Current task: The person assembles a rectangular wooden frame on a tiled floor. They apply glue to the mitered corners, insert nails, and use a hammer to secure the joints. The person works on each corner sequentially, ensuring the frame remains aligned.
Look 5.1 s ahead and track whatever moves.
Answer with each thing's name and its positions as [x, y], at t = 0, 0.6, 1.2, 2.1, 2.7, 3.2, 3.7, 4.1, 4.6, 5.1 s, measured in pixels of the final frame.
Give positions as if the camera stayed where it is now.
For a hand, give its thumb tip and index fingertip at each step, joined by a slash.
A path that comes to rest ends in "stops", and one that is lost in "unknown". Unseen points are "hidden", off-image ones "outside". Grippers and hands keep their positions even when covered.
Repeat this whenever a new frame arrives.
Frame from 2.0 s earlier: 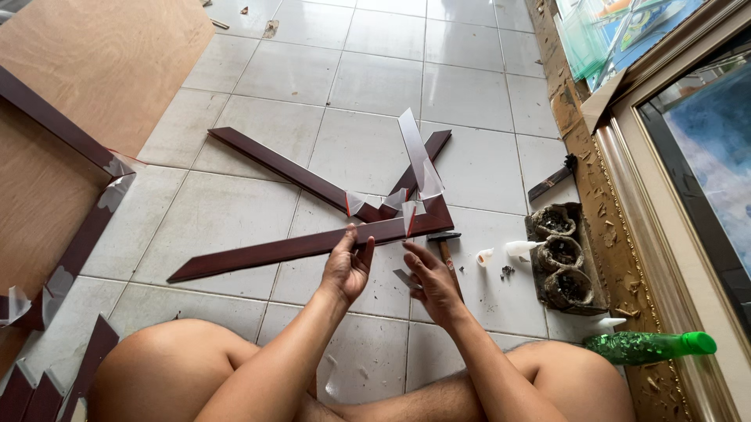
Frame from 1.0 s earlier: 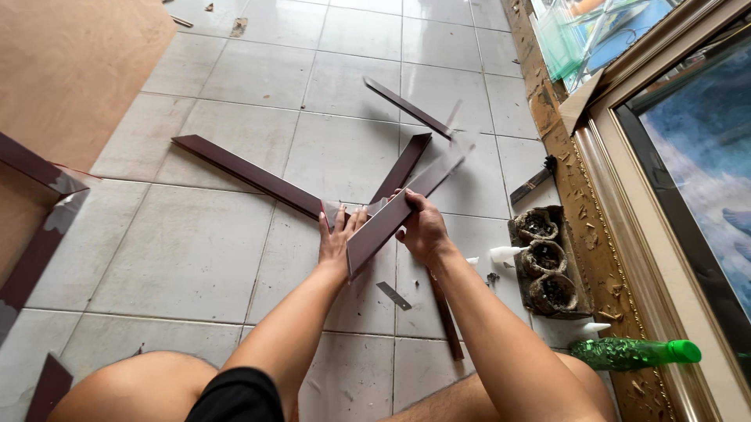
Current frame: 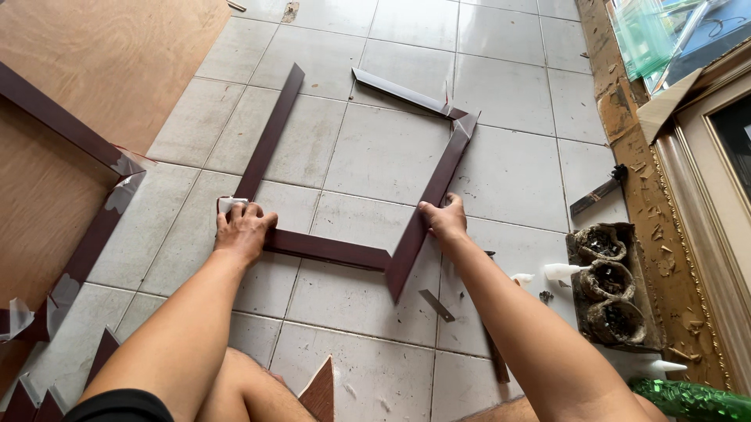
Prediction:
L-shaped maroon wooden frame half: [437, 193] [437, 185] [433, 175] [434, 169] [437, 162] [436, 164] stops
L-shaped maroon wooden frame half: [269, 138] [270, 149] [275, 138] [302, 131] [308, 127] [310, 128] [301, 131] stops
left hand: [261, 235]/[275, 221] [346, 266]/[368, 247] [377, 300]/[384, 253] [365, 265]/[386, 243] [402, 261]/[405, 256] [402, 257]/[396, 257] [361, 240]/[357, 244] [357, 243]/[353, 240] [385, 244]/[387, 231] [393, 239]/[389, 226]
right hand: [417, 204]/[447, 195] [414, 266]/[416, 235] [403, 281]/[404, 253] [416, 257]/[406, 250] [429, 240]/[412, 238] [428, 239]/[414, 240] [409, 251]/[398, 251] [405, 268]/[398, 260] [409, 271]/[393, 247] [412, 254]/[419, 248]

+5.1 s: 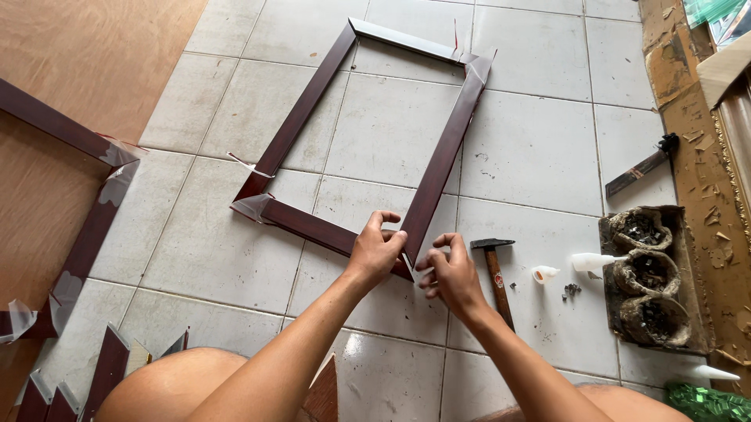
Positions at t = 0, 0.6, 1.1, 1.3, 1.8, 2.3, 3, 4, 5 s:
left hand: [404, 236]/[400, 221] [403, 242]/[408, 226] [410, 252]/[412, 225] [407, 251]/[410, 223] [370, 271]/[390, 240] [375, 263]/[396, 247] [382, 262]/[398, 243] [405, 275]/[406, 248] [402, 274]/[425, 244]
right hand: [426, 253]/[434, 244] [428, 244]/[437, 231] [437, 235]/[444, 214] [437, 231]/[462, 220] [426, 249]/[432, 253] [431, 258]/[437, 265] [431, 252]/[437, 265] [430, 249]/[437, 266] [434, 265]/[430, 275]

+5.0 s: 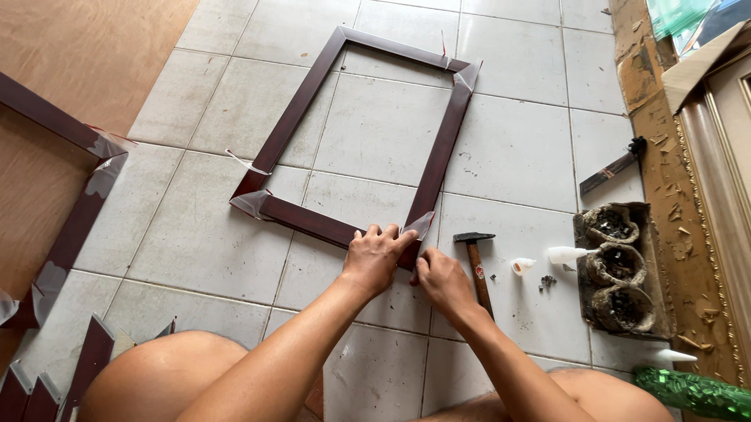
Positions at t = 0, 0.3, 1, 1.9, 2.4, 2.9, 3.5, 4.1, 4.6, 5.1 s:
small white glue bottle: [521, 266] [521, 266] [521, 266] [438, 275] [436, 285] [428, 289] [429, 288] [429, 286] [439, 283] [503, 254]
flat metal blade: hidden hidden [433, 299] [426, 314] [422, 322] stops
left hand: [390, 266]/[412, 237] [395, 257]/[421, 252] [399, 250]/[419, 254] [393, 253]/[418, 256] stops
right hand: [420, 256]/[416, 267] [418, 265]/[413, 272] [437, 302]/[428, 300] [432, 284]/[437, 263] [432, 294]/[441, 289] [432, 297]/[435, 291] [432, 295]/[435, 288] [429, 292]/[433, 286] [435, 284]/[440, 282] [493, 258]/[509, 246]

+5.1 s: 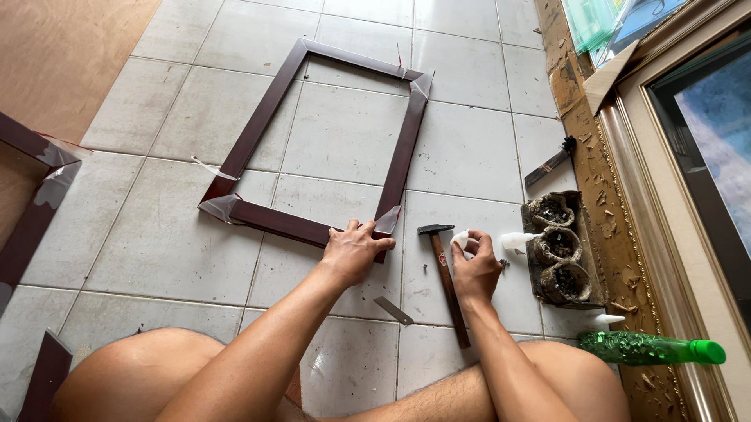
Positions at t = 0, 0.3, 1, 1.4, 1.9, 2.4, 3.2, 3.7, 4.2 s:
left hand: [364, 253]/[390, 248] [364, 254]/[390, 249] [372, 260]/[391, 249] [366, 255]/[391, 250] [372, 264]/[383, 265] [383, 263]/[385, 266] [384, 264]/[387, 266] [385, 265]/[387, 267] [350, 221]/[338, 224]
right hand: [455, 246]/[467, 235] [457, 257]/[479, 239] [394, 266]/[394, 259] [392, 276]/[393, 254] [405, 252]/[401, 267] [406, 250]/[401, 269] [405, 252]/[401, 269] [405, 252]/[402, 269] [405, 249]/[400, 262]

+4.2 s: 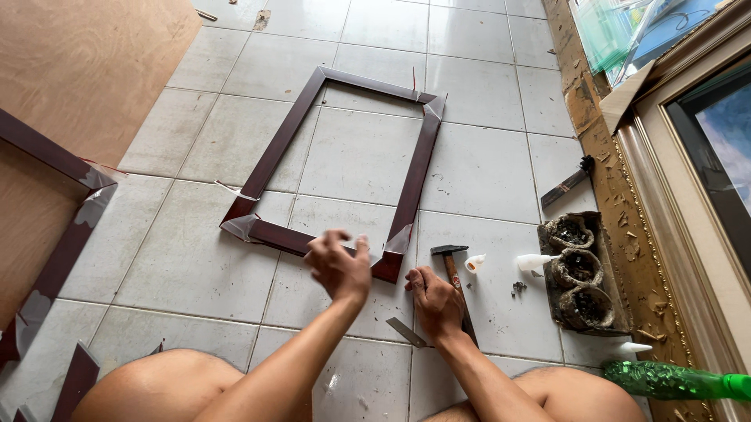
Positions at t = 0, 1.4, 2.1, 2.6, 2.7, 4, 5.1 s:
L-shaped maroon wooden frame half: [417, 173] [295, 256] [261, 252] [241, 216] [238, 196] [279, 125] [294, 133]
L-shaped maroon wooden frame half: [277, 144] [293, 130] [325, 129] [346, 124] [353, 120] [412, 175] [423, 173]
left hand: [361, 240]/[348, 243] [180, 214]/[172, 204] [407, 225]/[394, 196] [379, 250]/[385, 215] [365, 246]/[373, 216] [361, 312]/[359, 263] [365, 266]/[385, 247]
right hand: [414, 268]/[410, 281] [386, 197]/[392, 176] [403, 176]/[406, 171] [399, 174]/[410, 159] [397, 184]/[412, 169] [409, 295]/[388, 258] [405, 283]/[404, 254]

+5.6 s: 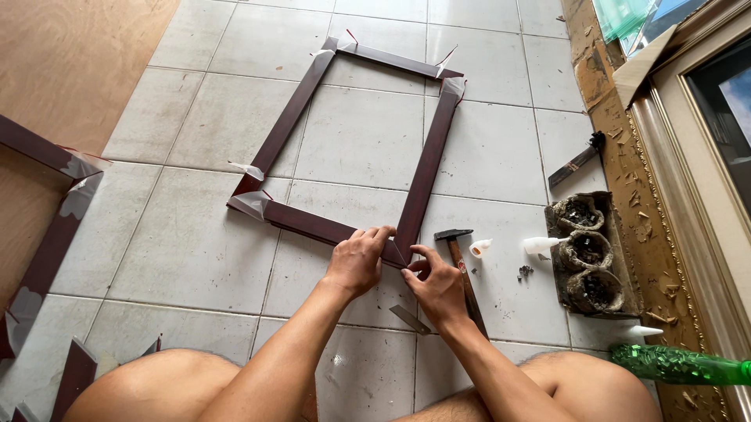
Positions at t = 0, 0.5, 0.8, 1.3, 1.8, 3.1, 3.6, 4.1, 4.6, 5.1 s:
left hand: [371, 257]/[390, 235] [380, 268]/[392, 245] [378, 264]/[392, 236] [394, 265]/[385, 263] [371, 245]/[365, 248] [386, 269]/[390, 238] [387, 269]/[390, 238] [387, 269]/[390, 237] [382, 260]/[382, 237] [382, 260]/[385, 238]
right hand: [405, 272]/[410, 248] [408, 264]/[414, 252] [400, 269]/[411, 247] [400, 257]/[407, 241] [404, 271]/[413, 266] [422, 251]/[424, 235] [415, 244]/[421, 247] [419, 236]/[425, 246] [422, 245]/[419, 266] [408, 242]/[412, 268]

